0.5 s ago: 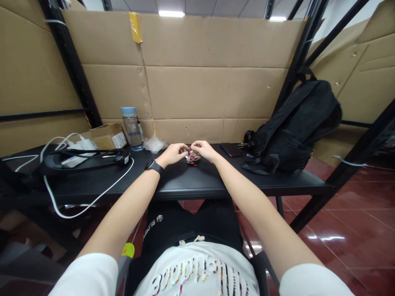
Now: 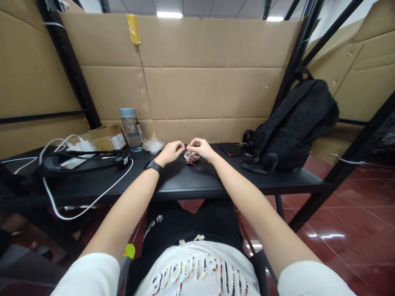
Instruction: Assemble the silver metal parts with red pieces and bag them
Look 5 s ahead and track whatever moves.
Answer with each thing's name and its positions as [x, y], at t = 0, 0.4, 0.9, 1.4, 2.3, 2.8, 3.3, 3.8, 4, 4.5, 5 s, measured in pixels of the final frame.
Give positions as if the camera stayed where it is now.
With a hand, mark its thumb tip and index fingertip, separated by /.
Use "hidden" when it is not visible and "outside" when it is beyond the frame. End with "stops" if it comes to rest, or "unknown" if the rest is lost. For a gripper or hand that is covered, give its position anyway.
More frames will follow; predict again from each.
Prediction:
round silver metal part: [191, 150] [210, 157] stops
round silver metal part: hidden hidden hidden [191, 155] [208, 149] [210, 150] hidden hidden hidden hidden hidden
round silver metal part: hidden hidden hidden hidden [196, 158] [196, 158] [196, 158] [194, 157] [194, 156] [192, 152] [211, 148]
small red piece: [186, 149] [170, 153] hidden hidden hidden hidden hidden hidden hidden hidden hidden
small red piece: hidden hidden hidden [186, 154] [171, 151] [169, 155] [171, 156] hidden hidden hidden hidden
small red piece: hidden hidden hidden hidden hidden hidden hidden hidden [191, 155] [191, 153] [170, 149]
left hand: [184, 149]/[183, 150] [168, 155]/[167, 155] [172, 154]/[170, 155] [184, 155]/[185, 155] [169, 152]/[168, 154] [166, 158]/[166, 158] [168, 154]/[167, 155] [174, 152]/[173, 153] [186, 153]/[187, 154] [188, 153]/[188, 154] [168, 149]/[167, 152]
right hand: [186, 148]/[191, 147] [204, 155]/[208, 153] [200, 156]/[201, 153] [189, 154]/[187, 154] [208, 149]/[208, 151] [205, 153]/[206, 153] [211, 155]/[208, 152] [199, 157]/[195, 157] [197, 151]/[192, 153] [194, 149]/[192, 151] [212, 144]/[209, 147]

